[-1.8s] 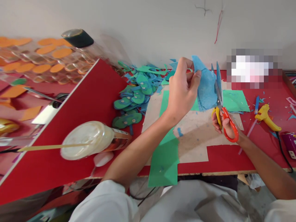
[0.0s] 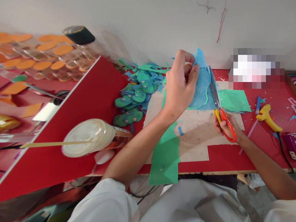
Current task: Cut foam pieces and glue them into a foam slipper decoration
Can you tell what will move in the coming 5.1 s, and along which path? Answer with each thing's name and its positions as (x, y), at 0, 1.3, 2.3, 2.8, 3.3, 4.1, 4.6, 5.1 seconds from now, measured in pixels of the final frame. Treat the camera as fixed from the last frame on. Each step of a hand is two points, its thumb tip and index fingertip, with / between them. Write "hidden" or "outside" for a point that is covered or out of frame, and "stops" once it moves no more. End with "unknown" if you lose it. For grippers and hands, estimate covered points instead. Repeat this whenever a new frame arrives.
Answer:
scissors with red and yellow handles: (219, 108) (215, 110) (214, 112) (214, 112) (216, 110) (219, 107) (219, 107) (221, 106)
blue foam sheet: (202, 88) (187, 86) (188, 91) (190, 94) (195, 91) (209, 69) (210, 72) (211, 76)
left hand: (206, 63)/(193, 70) (198, 54)/(184, 63) (200, 69)/(194, 72) (198, 77)/(196, 81) (190, 43)/(188, 56) (220, 67)/(194, 87) (218, 71)/(201, 93) (219, 78)/(204, 94)
right hand: (223, 122)/(215, 124) (225, 125)/(213, 126) (227, 126)/(215, 128) (227, 127)/(216, 128) (227, 126)/(218, 125) (228, 122)/(216, 122) (227, 126)/(209, 122) (230, 122)/(212, 121)

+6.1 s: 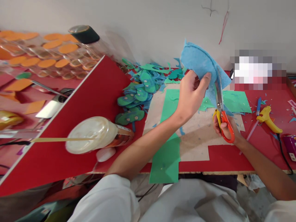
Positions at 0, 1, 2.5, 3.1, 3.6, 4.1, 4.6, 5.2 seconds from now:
blue foam sheet: (208, 71) (211, 78) (210, 84) (213, 87) (213, 90) (213, 94) (213, 99) (213, 99)
left hand: (213, 73)/(198, 85) (214, 81)/(203, 88) (213, 78)/(198, 87) (216, 81)/(203, 90) (216, 82)/(204, 93) (209, 78)/(204, 85) (212, 83)/(209, 89) (211, 82)/(209, 89)

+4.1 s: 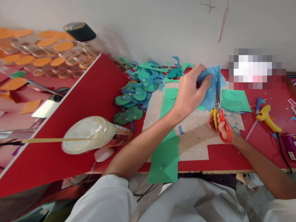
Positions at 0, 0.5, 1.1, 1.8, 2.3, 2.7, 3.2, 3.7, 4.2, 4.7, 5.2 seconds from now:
scissors with red and yellow handles: (218, 106) (220, 105) (220, 104) (219, 105) (220, 105) (220, 104) (219, 106) (221, 104) (234, 100) (230, 101) (233, 100)
blue foam sheet: (212, 93) (212, 98) (213, 98) (210, 99) (210, 100) (210, 100) (212, 99) (212, 98) (212, 98) (213, 95) (143, 68)
blue foam sole cutout: hidden hidden hidden hidden hidden (206, 80) (202, 81) (201, 85) (216, 113) (214, 116) (216, 113)
left hand: (208, 76)/(203, 83) (212, 81)/(209, 88) (210, 81)/(208, 87) (209, 78)/(205, 82) (211, 81)/(207, 86) (209, 79)/(207, 84) (207, 76)/(205, 82) (204, 74)/(201, 83) (222, 104)/(220, 108) (214, 94)/(216, 89) (181, 62)/(180, 50)
right hand: (221, 123)/(210, 121) (222, 120)/(213, 120) (219, 119)/(215, 121) (221, 121)/(212, 120) (220, 119)/(213, 119) (220, 119)/(215, 120) (220, 121)/(215, 122) (221, 119)/(217, 120) (213, 113)/(223, 113) (211, 115)/(223, 115) (214, 112)/(225, 113)

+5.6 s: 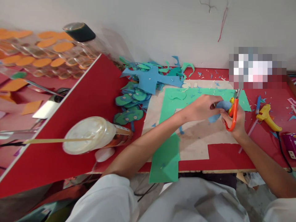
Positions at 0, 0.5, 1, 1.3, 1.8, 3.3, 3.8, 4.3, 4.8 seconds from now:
scissors with red and yellow handles: (236, 99) (241, 92) (223, 95) (222, 95) (222, 96) (219, 103) stops
blue foam sole cutout: (219, 111) (204, 119) (204, 119) (204, 119) (204, 119) (204, 119) (205, 119) (207, 115) (207, 115)
green foam sole cutout: (178, 95) (178, 95) (178, 95) (179, 95) (181, 95) (204, 118) (205, 118) (208, 114) (208, 114)
left hand: (223, 109)/(219, 110) (212, 109)/(213, 108) (220, 110)/(216, 116) (186, 95)/(187, 99) (179, 93)/(183, 92) (206, 103)/(207, 102) (201, 122)/(202, 116) (202, 113)/(204, 113) (202, 113)/(198, 117)
right hand: (216, 109)/(227, 111) (224, 103)/(230, 108) (218, 107)/(223, 106) (224, 105)/(228, 100) (227, 105)/(228, 99) (222, 106)/(220, 107) (209, 117)/(208, 112) (210, 114)/(211, 112) (211, 113)/(219, 120)

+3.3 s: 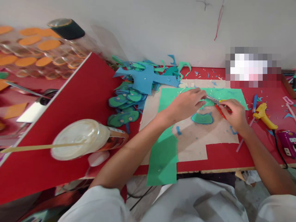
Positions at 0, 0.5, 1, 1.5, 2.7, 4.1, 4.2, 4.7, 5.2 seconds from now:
blue foam sole cutout: (202, 120) (203, 119) (205, 115) (205, 115) (203, 114) (207, 115) (206, 115) (207, 115) (207, 124)
green foam sole cutout: (202, 118) (204, 117) (207, 114) (206, 114) (203, 112) (207, 114) (206, 114) (207, 113) (207, 122)
yellow hot glue gun: (263, 114) (263, 114) (263, 114) (263, 114) (263, 114) (263, 114) (263, 114) (265, 114) (264, 98)
left hand: (204, 103)/(205, 101) (199, 122)/(200, 115) (200, 112)/(202, 113) (200, 113)/(196, 116) (201, 112)/(199, 114) (199, 114)/(199, 115) (199, 114)/(199, 115) (200, 113)/(198, 115) (201, 120)/(204, 116)
right hand: (220, 105)/(218, 106) (207, 117)/(207, 111) (208, 114)/(209, 112) (209, 113)/(218, 119) (207, 114)/(208, 113) (244, 107)/(243, 109) (258, 112)/(262, 113) (268, 119)/(269, 113) (251, 106)/(254, 108)

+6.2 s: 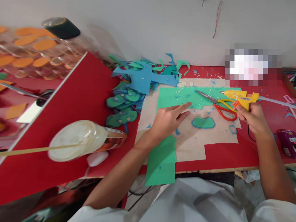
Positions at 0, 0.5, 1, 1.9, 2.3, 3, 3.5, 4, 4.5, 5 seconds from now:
blue foam sole cutout: (203, 124) (203, 124) (203, 124) (203, 124) (203, 124) (199, 117) (197, 116) (199, 116) (198, 116) (202, 119)
green foam sole cutout: (203, 123) (203, 123) (203, 123) (203, 123) (203, 123) (198, 116) (184, 102) stops
yellow hot glue gun: (241, 99) (244, 98) (241, 101) (233, 104) (233, 104) (236, 101) (235, 102) (237, 101) stops
left hand: (188, 112)/(190, 104) (191, 117)/(195, 111) (191, 117)/(194, 112) (197, 123)/(197, 116) (197, 123)/(199, 117) (190, 115)/(191, 116) (178, 106)/(179, 97) (195, 120)/(195, 114) (193, 119)/(193, 115) (197, 120)/(200, 114)
right hand: (235, 104)/(234, 107) (237, 104)/(236, 106) (237, 109)/(235, 114) (229, 111)/(229, 112) (230, 110)/(231, 114) (233, 108)/(234, 113) (231, 108)/(232, 114) (232, 106)/(230, 108) stops

